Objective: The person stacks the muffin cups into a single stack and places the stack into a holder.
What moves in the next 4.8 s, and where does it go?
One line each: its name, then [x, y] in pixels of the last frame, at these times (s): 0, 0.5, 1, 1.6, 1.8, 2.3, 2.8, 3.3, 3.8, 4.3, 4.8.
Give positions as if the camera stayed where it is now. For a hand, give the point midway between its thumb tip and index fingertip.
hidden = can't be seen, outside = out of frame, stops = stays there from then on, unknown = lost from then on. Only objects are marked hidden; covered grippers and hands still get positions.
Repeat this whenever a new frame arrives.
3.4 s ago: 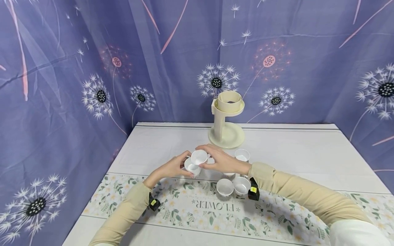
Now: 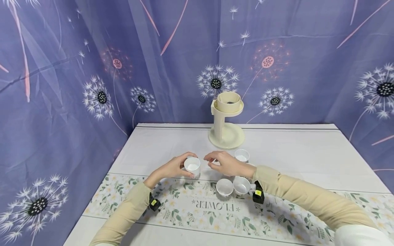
white muffin cup: [224, 188] [224, 188] [224, 188] [224, 188] [224, 188] [224, 188] [224, 188] [224, 188] [222, 186] [220, 184] [219, 180]
right hand: [208, 162] [212, 166] [216, 174] [219, 180] [220, 182] [223, 188] [224, 191] [224, 190] [221, 187] [219, 185] [218, 181]

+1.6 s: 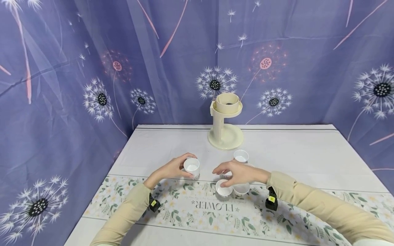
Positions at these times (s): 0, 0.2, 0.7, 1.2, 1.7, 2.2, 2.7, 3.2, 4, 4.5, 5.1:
white muffin cup: [224, 189] [224, 189] [224, 189] [224, 189] [223, 188] [222, 186] [219, 184] [218, 181] [216, 177] [214, 173] [210, 169]
right hand: [218, 180] [219, 183] [222, 188] [223, 191] [223, 190] [221, 188] [218, 185] [217, 181] [214, 178] [212, 171] [210, 169]

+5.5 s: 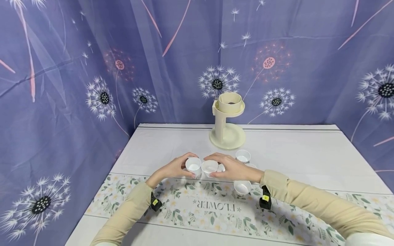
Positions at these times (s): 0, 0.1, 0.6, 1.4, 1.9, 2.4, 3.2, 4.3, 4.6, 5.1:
white muffin cup: [210, 167] [209, 168] [208, 166] [207, 163] [204, 161] [202, 161] [197, 160] [193, 163] stops
right hand: [209, 167] [208, 167] [207, 165] [206, 163] [203, 160] [201, 159] [197, 159] [197, 162] stops

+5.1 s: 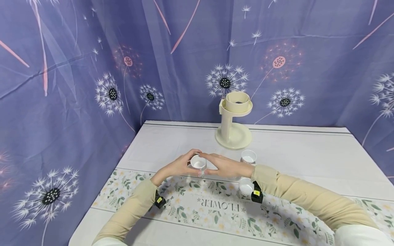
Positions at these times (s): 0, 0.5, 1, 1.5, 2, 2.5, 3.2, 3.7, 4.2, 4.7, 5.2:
right hand: [203, 163] [207, 162] [213, 159] [221, 160] [227, 159] [231, 159] [238, 158] [244, 161] [245, 165] [239, 165] [236, 167]

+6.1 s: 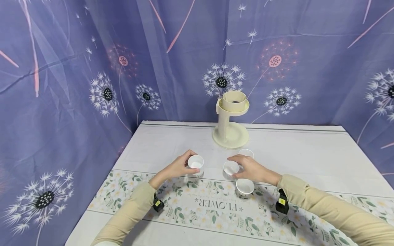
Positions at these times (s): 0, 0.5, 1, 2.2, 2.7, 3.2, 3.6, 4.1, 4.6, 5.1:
white muffin cup: [231, 168] [231, 167] [232, 165] [228, 162] [226, 162] [224, 161] [223, 161] [220, 160] [216, 158] [211, 155]
right hand: [232, 167] [232, 165] [232, 162] [228, 160] [226, 160] [224, 159] [223, 158] [219, 158] [216, 155] [211, 153]

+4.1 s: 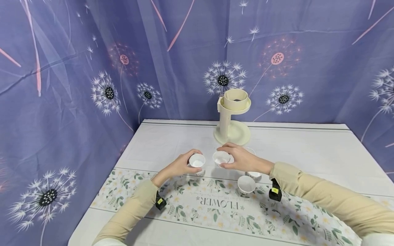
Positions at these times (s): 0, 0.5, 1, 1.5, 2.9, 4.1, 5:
white muffin cup: [221, 159] [217, 156] [212, 154] [207, 153] [197, 160] stops
right hand: [221, 157] [217, 154] [212, 152] [207, 152] [201, 160] [217, 158] [232, 158]

